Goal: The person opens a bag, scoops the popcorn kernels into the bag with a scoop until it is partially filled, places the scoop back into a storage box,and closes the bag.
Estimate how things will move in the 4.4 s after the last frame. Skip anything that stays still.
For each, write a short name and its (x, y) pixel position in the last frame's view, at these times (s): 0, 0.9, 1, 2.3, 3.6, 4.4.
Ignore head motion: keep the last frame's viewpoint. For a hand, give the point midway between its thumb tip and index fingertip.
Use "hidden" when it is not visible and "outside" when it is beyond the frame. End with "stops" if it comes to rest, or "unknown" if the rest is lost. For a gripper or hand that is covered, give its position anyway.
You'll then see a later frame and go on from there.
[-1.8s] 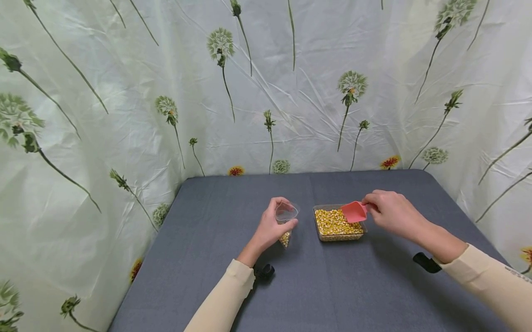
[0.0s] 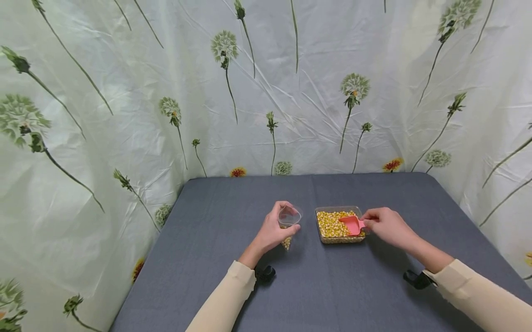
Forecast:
pink plastic scoop: (353, 225) (357, 225) (357, 225) (358, 221) (350, 213) (334, 209)
right hand: (362, 224) (369, 226) (369, 226) (372, 222) (365, 213) (348, 208)

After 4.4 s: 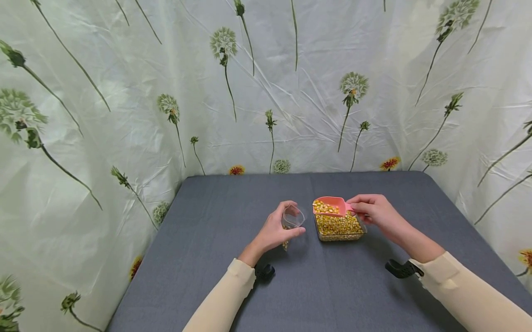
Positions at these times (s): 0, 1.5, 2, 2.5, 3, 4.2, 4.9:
pink plastic scoop: (332, 207) (307, 211) (305, 211) (302, 211) (299, 213) (294, 212) (299, 211)
right hand: (347, 206) (320, 209) (318, 208) (315, 207) (311, 209) (304, 209) (310, 209)

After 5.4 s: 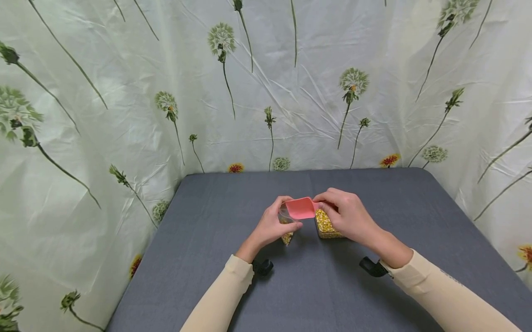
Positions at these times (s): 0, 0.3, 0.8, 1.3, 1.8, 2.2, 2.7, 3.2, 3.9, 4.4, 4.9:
pink plastic scoop: (302, 207) (302, 208) (304, 206) (323, 202) (340, 207) (352, 212) (356, 209) (355, 208) (352, 213) stops
right hand: (314, 206) (314, 207) (317, 203) (337, 200) (353, 205) (363, 209) (364, 208) (366, 215) (359, 213) stops

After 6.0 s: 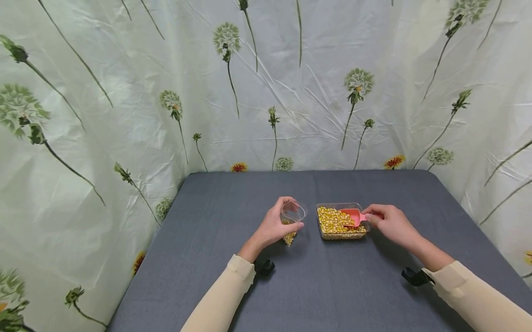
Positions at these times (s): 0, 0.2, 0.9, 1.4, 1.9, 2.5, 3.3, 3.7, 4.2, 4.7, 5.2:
right hand: (362, 217) (365, 217) (370, 218) (370, 222) (371, 230) (374, 233) (372, 227) (368, 229) (364, 230) (364, 227) (366, 223)

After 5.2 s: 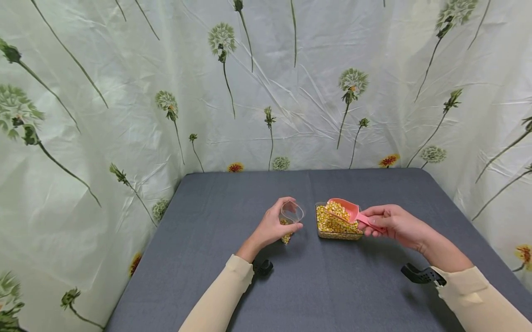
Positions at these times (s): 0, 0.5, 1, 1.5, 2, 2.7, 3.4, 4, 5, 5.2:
pink plastic scoop: (345, 211) (341, 207) (325, 207) (312, 211) (306, 211) (305, 214) (304, 211) (302, 212) stops
right hand: (361, 221) (358, 216) (342, 214) (327, 215) (321, 215) (322, 217) (321, 215) (318, 214) (317, 209) (316, 208)

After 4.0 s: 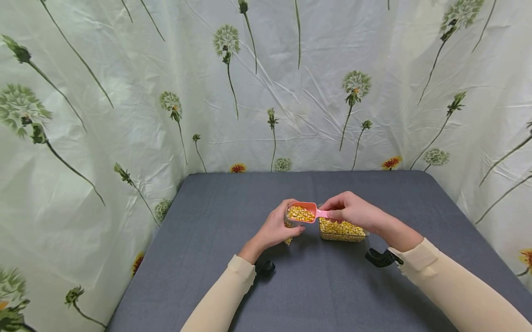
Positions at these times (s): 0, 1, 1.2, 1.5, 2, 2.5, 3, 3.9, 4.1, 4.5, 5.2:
pink plastic scoop: (305, 213) (303, 211) (303, 211) (303, 211) (304, 210) (303, 209) (301, 206) (308, 203) (314, 200) (327, 200) (346, 209)
right hand: (321, 215) (320, 210) (319, 209) (320, 209) (319, 208) (317, 207) (316, 204) (326, 202) (332, 198) (346, 198) (362, 207)

